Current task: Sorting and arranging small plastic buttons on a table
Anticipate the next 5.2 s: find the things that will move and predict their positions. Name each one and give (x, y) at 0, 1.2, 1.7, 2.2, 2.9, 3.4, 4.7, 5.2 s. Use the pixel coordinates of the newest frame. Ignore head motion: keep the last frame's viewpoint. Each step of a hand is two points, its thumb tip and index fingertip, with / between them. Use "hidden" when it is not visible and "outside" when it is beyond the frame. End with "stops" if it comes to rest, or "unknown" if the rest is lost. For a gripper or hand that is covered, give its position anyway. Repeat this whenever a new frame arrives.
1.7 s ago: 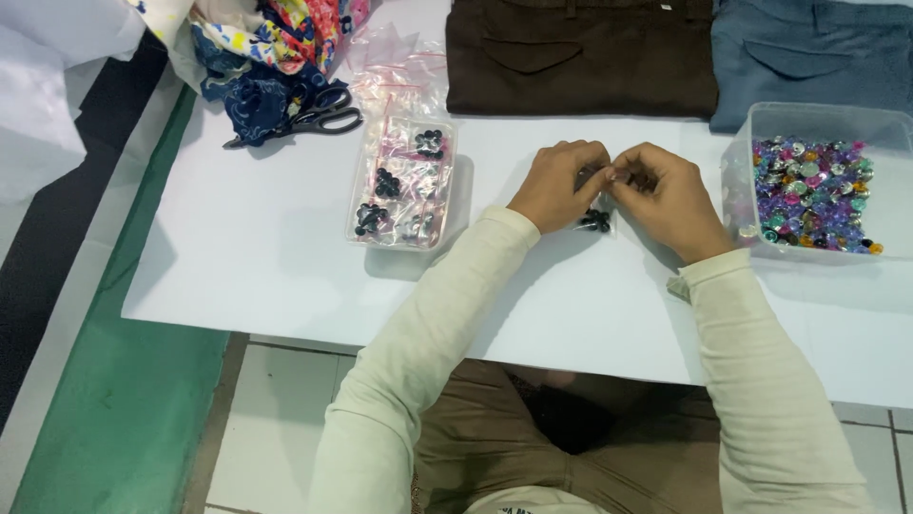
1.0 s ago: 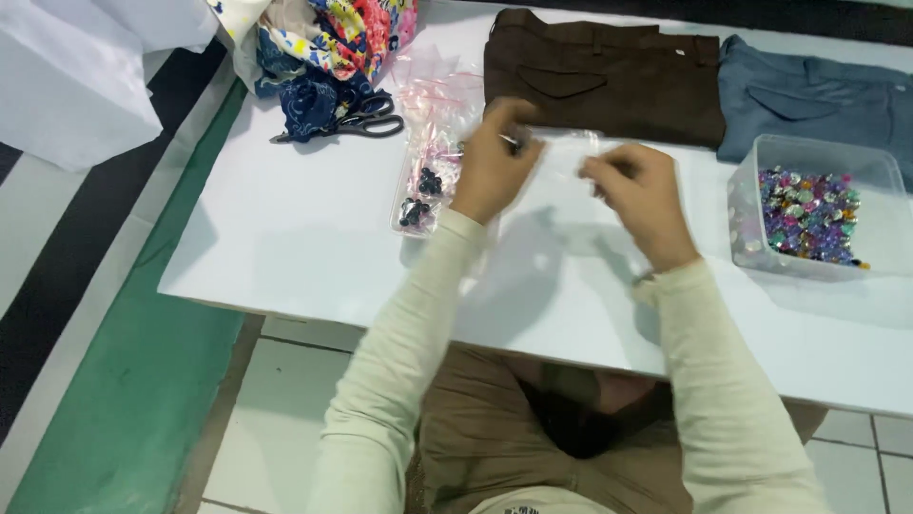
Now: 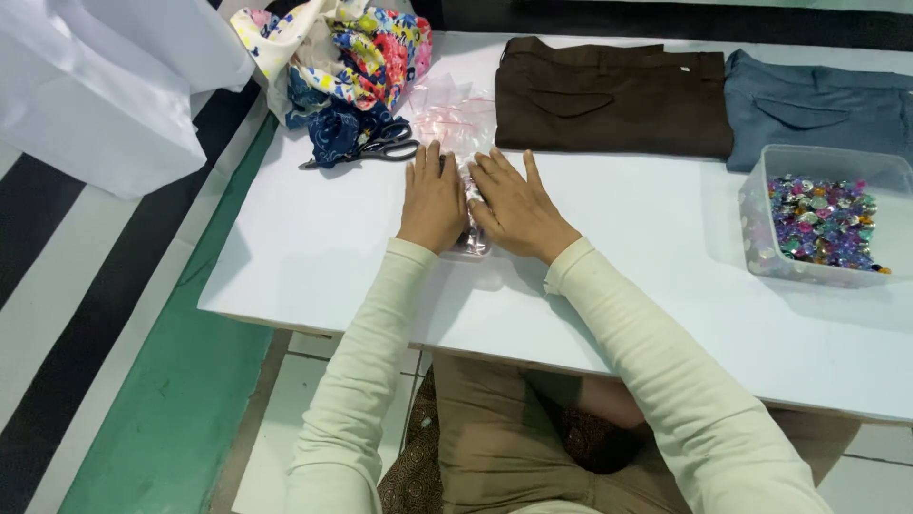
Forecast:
left hand: (462, 183)/(452, 155) (590, 307)/(576, 270) (668, 335)/(648, 280) (805, 211)/(828, 198) (762, 230)/(768, 237) (799, 169)/(836, 154) (788, 171)/(811, 149) (798, 172)/(823, 151)
right hand: (470, 202)/(469, 169) (627, 303)/(633, 259) (700, 367)/(695, 320) (901, 242)/(882, 221) (859, 233)/(823, 230) (885, 212)/(853, 193) (882, 207)/(838, 185) (830, 216)/(783, 202)

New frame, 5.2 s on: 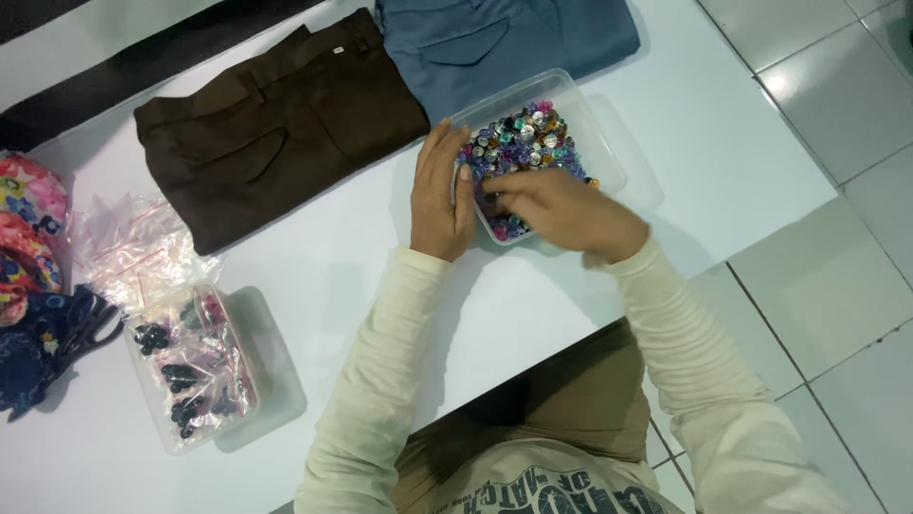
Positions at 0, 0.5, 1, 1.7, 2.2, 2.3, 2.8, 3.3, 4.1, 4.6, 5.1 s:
orange button: hidden hidden hidden hidden hidden hidden (504, 169) (480, 172) (345, 223) (357, 226) (359, 237)
orange button: hidden hidden hidden hidden hidden hidden hidden hidden (348, 222) (363, 222) (369, 231)
left hand: (462, 167)/(470, 132) (468, 167)/(480, 138) (508, 168)/(514, 166) (516, 162)/(518, 169) (510, 188)/(515, 179) (507, 191)/(515, 178) (511, 177)/(517, 160) (475, 176)/(476, 165) (350, 224)/(345, 216) (353, 225)/(355, 217) (358, 241)/(347, 226)
right hand: (509, 199)/(474, 191) (506, 189)/(508, 165) (604, 149)/(586, 129) (598, 156)/(579, 145) (567, 183)/(558, 192) (564, 172)/(552, 180) (550, 165)/(526, 146) (543, 157)/(532, 145) (353, 220)/(345, 213) (361, 223)/(354, 220) (368, 233)/(358, 220)

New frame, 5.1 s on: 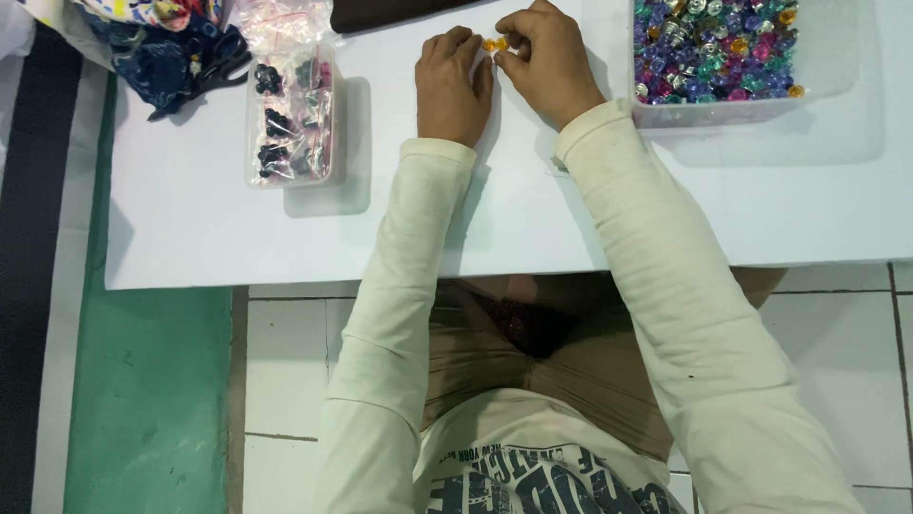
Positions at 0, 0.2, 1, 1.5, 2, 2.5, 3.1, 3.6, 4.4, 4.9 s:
orange button: (489, 44) (487, 46) (487, 46) (487, 46) (487, 46) (487, 46) (505, 19) hidden hidden hidden
orange button: (502, 43) (500, 43) (500, 43) (500, 43) (500, 43) (500, 43) (508, 22) hidden hidden hidden
left hand: (485, 60)/(481, 38) (487, 76)/(472, 47) (502, 180)/(466, 133) (509, 246)/(494, 196) (505, 208)/(491, 161) (491, 86)/(471, 26) (496, 41)/(502, 26) outside (662, 21)/outside outside
right hand: (498, 53)/(495, 31) (498, 62)/(502, 33) (502, 167)/(495, 132) (502, 237)/(507, 182) (496, 217)/(506, 161) (515, 79)/(529, 18) (511, 32)/(513, 32) outside outside (679, 29)/outside

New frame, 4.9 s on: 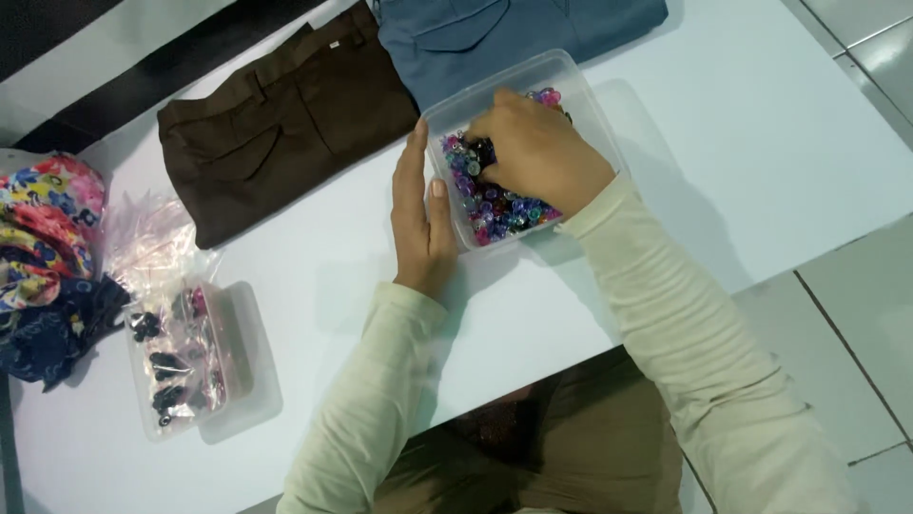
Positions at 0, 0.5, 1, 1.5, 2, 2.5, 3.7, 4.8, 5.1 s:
translucent purple button: hidden hidden hidden hidden hidden hidden (330, 246) (336, 215) (338, 214)
left hand: (437, 181)/(420, 128) (482, 147)/(508, 130) (478, 143)/(496, 154) (496, 122)/(509, 121) (467, 140)/(476, 134) (450, 151)/(462, 160) (319, 243)/(317, 231) (316, 230)/(315, 220) (307, 227)/(311, 218)
right hand: (488, 176)/(469, 137) (529, 74)/(506, 68) (576, 137)/(559, 146) (545, 140)/(514, 120) (484, 183)/(489, 159) (497, 168)/(481, 157) (317, 258)/(306, 253) (327, 221)/(317, 217) (332, 213)/(322, 216)

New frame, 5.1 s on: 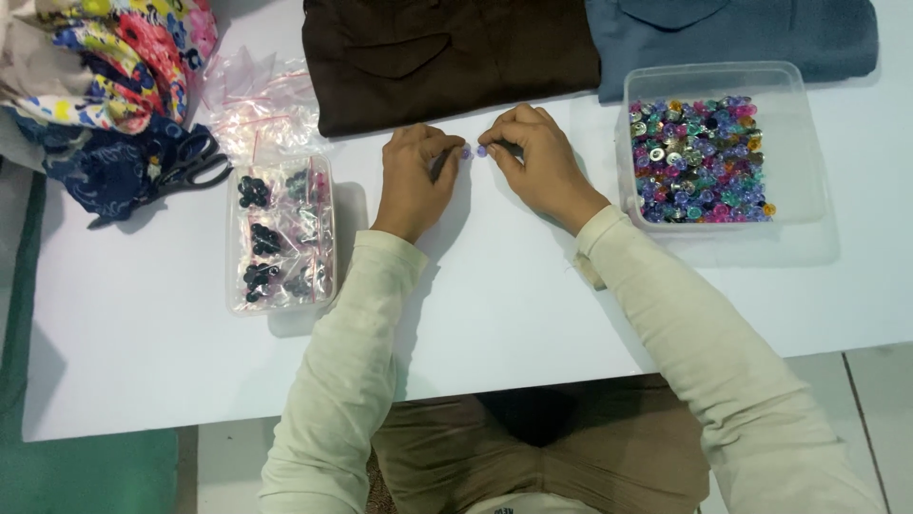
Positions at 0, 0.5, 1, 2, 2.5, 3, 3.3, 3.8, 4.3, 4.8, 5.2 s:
translucent purple button: hidden hidden hidden hidden hidden (713, 118) (569, 157) (460, 183) (460, 177) (471, 168) (470, 169)
translucent purple button: hidden hidden hidden hidden hidden (718, 113) (722, 105) (541, 159) (493, 173) (484, 169) (482, 166)
left hand: (456, 152)/(463, 144) (438, 179)/(433, 142) (516, 291)/(512, 257) (664, 161)/(661, 161) (694, 142)/(709, 138) (733, 138)/(749, 130) (576, 170)/(588, 164) (455, 192)/(462, 185) (456, 194)/(462, 169) (463, 175)/(471, 168) (455, 168)/(462, 157)
right hand: (493, 147)/(481, 146) (527, 174)/(518, 137) (603, 359)/(576, 340) (798, 181)/(777, 177) (748, 120)/(736, 119) (733, 130)/(733, 117) (737, 118)/(730, 103) (551, 177)/(545, 165) (502, 178)/(494, 170) (495, 173)/(486, 165) (493, 170)/(486, 154)

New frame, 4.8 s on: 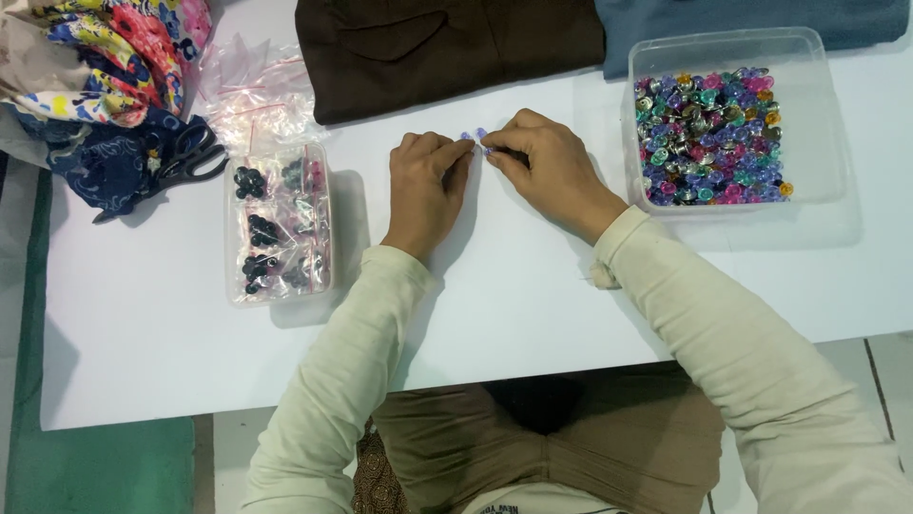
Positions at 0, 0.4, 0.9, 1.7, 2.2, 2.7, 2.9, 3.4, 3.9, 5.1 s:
left hand: (462, 156)/(471, 149) (454, 149)/(461, 137) (458, 143)/(461, 135) (489, 229)/(482, 197) (710, 123)/(742, 114) (668, 135)/(677, 136) (684, 132)/(693, 122) (682, 113)/(682, 115) (708, 107)/(734, 89) (684, 127)/(698, 100)
right hand: (495, 152)/(486, 145) (493, 150)/(485, 132) (496, 134)/(486, 127) (549, 220)/(545, 203) (735, 130)/(735, 134) (809, 106)/(785, 95) (839, 106)/(814, 83) (810, 110)/(786, 97) (770, 117)/(747, 102) (760, 107)/(745, 77)

